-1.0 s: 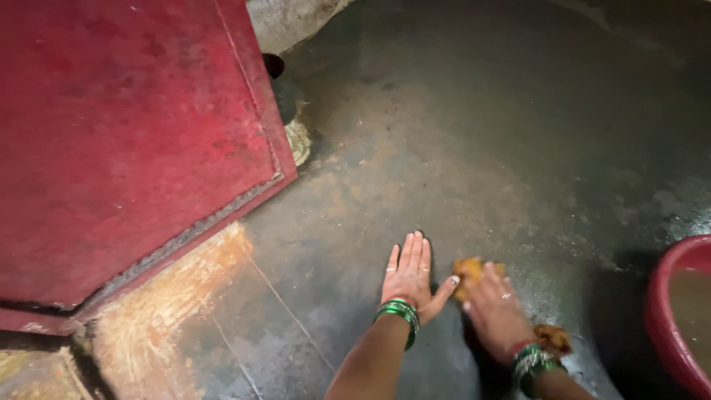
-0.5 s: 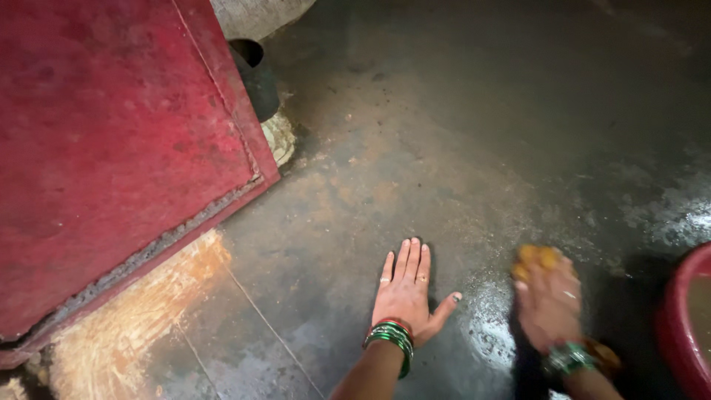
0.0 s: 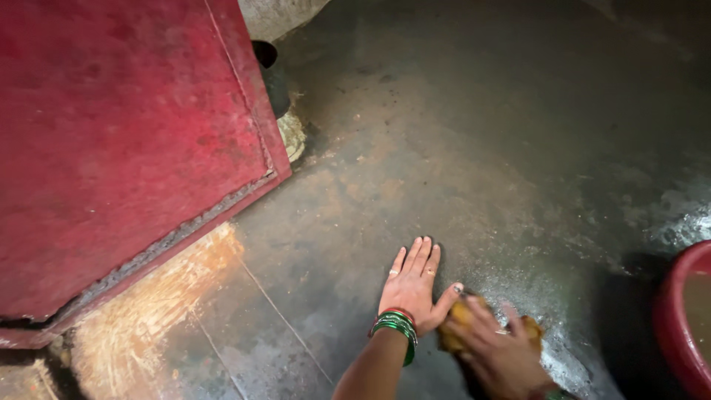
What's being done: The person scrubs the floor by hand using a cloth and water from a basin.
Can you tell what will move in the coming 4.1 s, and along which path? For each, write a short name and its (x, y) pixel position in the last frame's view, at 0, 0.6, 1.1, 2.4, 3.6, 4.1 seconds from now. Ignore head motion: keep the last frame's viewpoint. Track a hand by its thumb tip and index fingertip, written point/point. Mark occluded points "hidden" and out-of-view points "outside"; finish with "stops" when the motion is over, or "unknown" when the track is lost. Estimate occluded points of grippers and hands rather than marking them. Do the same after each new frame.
orange-yellow cleaning cloth: (484, 327) (461, 255) (558, 322) (456, 267) (541, 390) (564, 325)
left hand: (456, 287)/(433, 244) (455, 288)/(427, 238) (459, 293)/(437, 244) (458, 297)/(436, 250) (537, 379)/(507, 307) (543, 375)/(525, 309)
right hand: (466, 355)/(450, 318) (457, 277)/(454, 247) (556, 342)/(543, 314) (447, 289)/(446, 261) outside/(537, 391) (552, 345)/(561, 315)

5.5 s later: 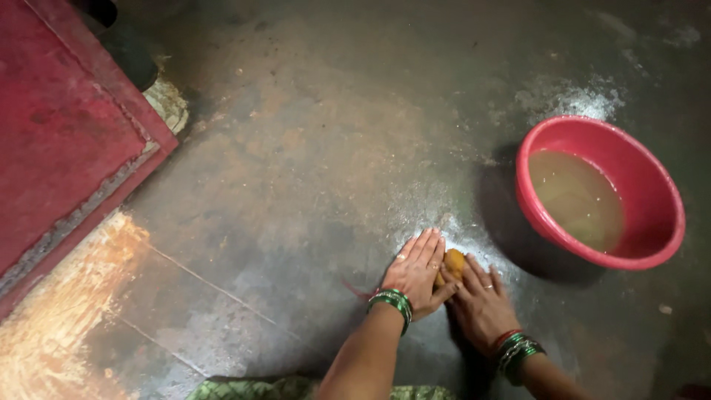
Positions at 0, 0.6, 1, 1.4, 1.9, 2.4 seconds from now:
orange-yellow cleaning cloth: (454, 268) (461, 269) (465, 279) (462, 312) (458, 293) (447, 295)
left hand: (457, 285)/(440, 235) (444, 296)/(442, 250) (433, 295)/(437, 260) (426, 320)/(433, 284) (429, 320)/(436, 279) (418, 330)/(427, 288)
right hand: (451, 299)/(446, 266) (445, 301)/(459, 257) (435, 294)/(453, 258) (426, 318)/(453, 293) (431, 325)/(460, 289) (417, 332)/(429, 290)

